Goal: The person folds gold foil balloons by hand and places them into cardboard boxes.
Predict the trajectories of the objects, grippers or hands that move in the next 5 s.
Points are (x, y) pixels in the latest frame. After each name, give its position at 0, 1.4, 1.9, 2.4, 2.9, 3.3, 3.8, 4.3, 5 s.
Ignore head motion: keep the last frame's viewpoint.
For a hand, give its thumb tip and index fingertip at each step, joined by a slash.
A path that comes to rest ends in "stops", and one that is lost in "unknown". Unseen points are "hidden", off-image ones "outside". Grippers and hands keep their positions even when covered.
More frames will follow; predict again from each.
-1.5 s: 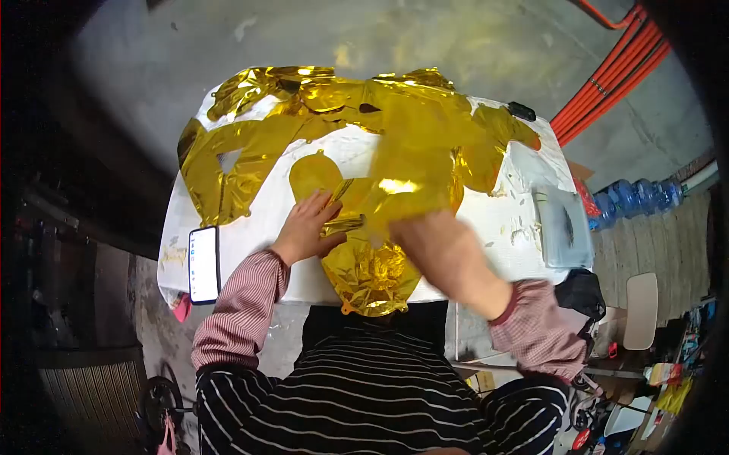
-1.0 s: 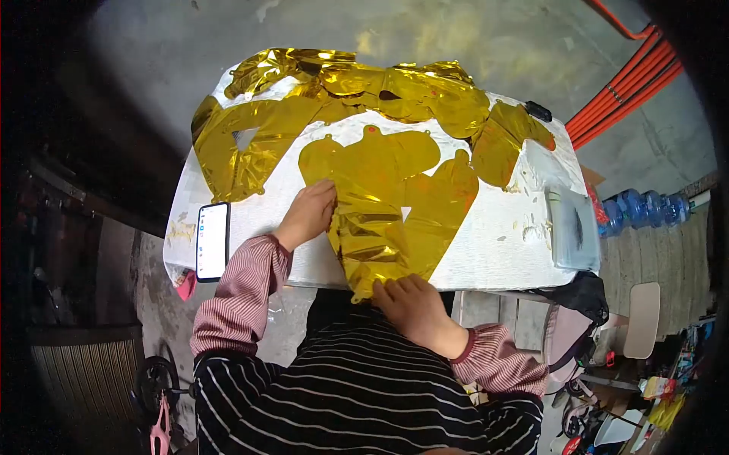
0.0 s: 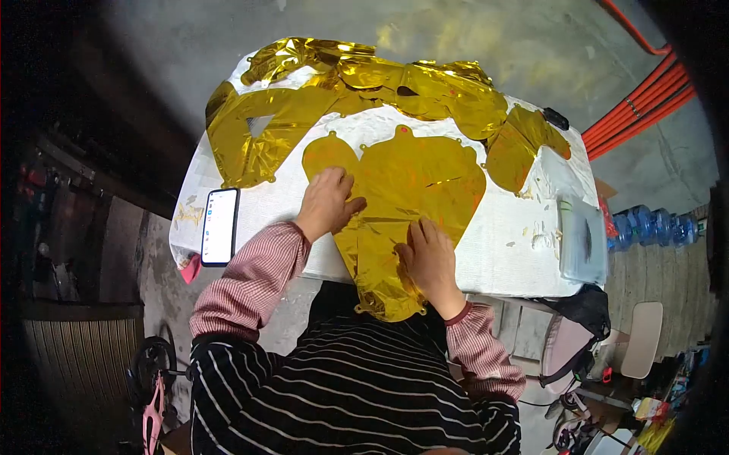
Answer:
left hand: (361, 200)/(351, 183) (367, 186)/(366, 154) (362, 179)/(360, 148) (362, 180)/(355, 147) (356, 189)/(358, 158) (356, 193)/(360, 158) (360, 195)/(359, 156) stops
right hand: (405, 244)/(416, 220) (403, 286)/(396, 268) (387, 292)/(380, 275) (386, 296)/(379, 280) (380, 299)/(375, 284) (418, 225)/(429, 201) (414, 213)/(431, 184) (407, 211)/(419, 181) (411, 208)/(423, 178)

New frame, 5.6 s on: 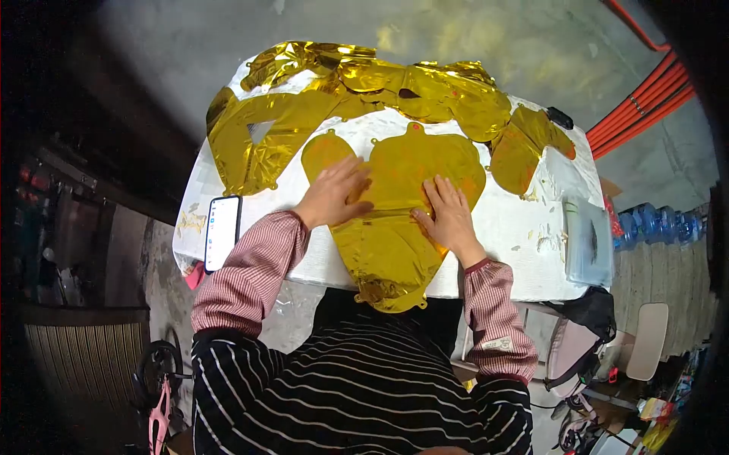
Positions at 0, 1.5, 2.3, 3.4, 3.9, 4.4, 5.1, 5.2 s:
gold foil letter balloon: (457, 99) (466, 105) (493, 78) (523, 53) (548, 171) (431, 192) (412, 221) (417, 225)
left hand: (368, 206)/(365, 168) (370, 218)/(375, 174) (369, 218)/(373, 175) (383, 184)/(370, 125) (506, 193)/(517, 179) (379, 189)/(380, 204) (402, 212)/(412, 209) (409, 198)/(430, 201)
right hand: (417, 211)/(429, 181) (471, 117)/(472, 118) (527, 38)/(527, 40) (552, 24)/(544, 17) (570, 93)/(562, 86) (509, 121)/(498, 106) (458, 227)/(467, 207) (474, 222)/(472, 208)

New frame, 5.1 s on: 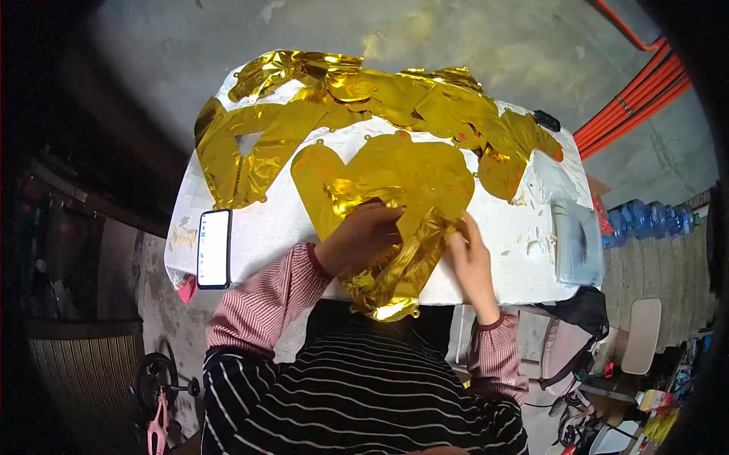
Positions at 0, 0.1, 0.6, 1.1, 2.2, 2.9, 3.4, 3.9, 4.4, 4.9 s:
gold foil letter balloon: (404, 233) (410, 236) (413, 243) (396, 233) (390, 233) (390, 230) (392, 232) (399, 229) (396, 224) (393, 222)
stack of flat gold foil balloons: (336, 202) (336, 202) (336, 202) (336, 202) (336, 202) (336, 202) (336, 202) (336, 202) (362, 211) (360, 211)
left hand: (394, 225)/(405, 221) (402, 211)/(422, 213) (385, 186)/(391, 177) (359, 168)/(358, 141) (362, 233)/(362, 196) stops
right hand: (450, 237)/(459, 216) (466, 232)/(463, 217) (430, 290)/(439, 256) (401, 290)/(407, 266) (396, 290)/(401, 271) (395, 290)/(398, 272) (409, 288)/(413, 271) (444, 256)/(446, 236) (440, 164)/(442, 152) (417, 167)/(440, 149)

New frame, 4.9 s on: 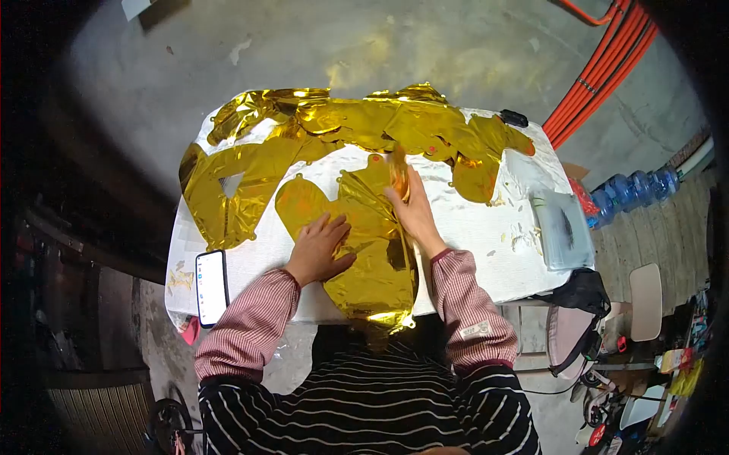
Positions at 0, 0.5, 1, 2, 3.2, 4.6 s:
right hand: (392, 186)/(412, 166) (447, 174)/(429, 171) (422, 166)/(408, 166) (431, 214)/(426, 201) (404, 211)/(409, 192) (355, 223)/(354, 211)

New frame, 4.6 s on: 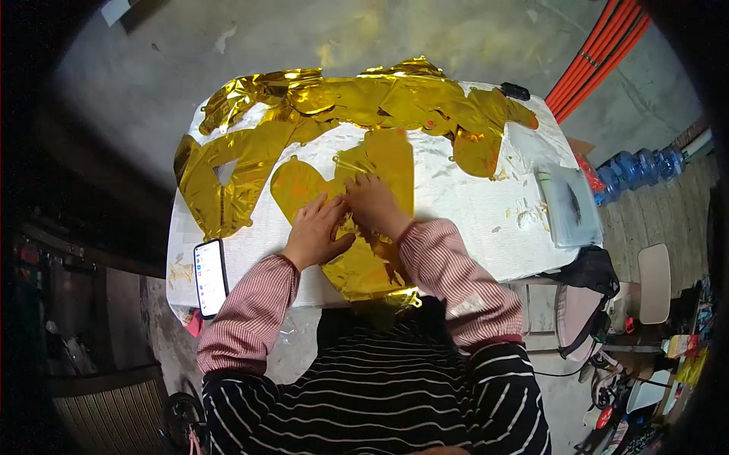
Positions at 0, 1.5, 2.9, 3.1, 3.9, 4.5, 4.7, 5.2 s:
right hand: (352, 202)/(350, 189) (395, 178)/(408, 159) (409, 246)/(413, 220) (412, 251)/(414, 231) (408, 230)/(408, 213) (386, 196)/(396, 170) (380, 197)/(391, 170) (377, 198)/(393, 165)

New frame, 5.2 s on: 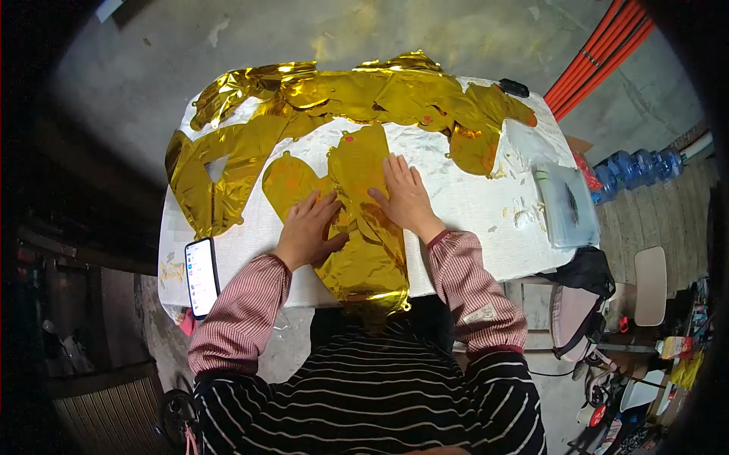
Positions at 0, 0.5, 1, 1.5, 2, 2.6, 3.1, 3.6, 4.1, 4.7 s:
stack of flat gold foil balloons: (341, 215) (340, 214) (340, 212) (340, 211) (336, 207) (338, 214) (341, 221) (341, 228) (358, 226) (370, 222)

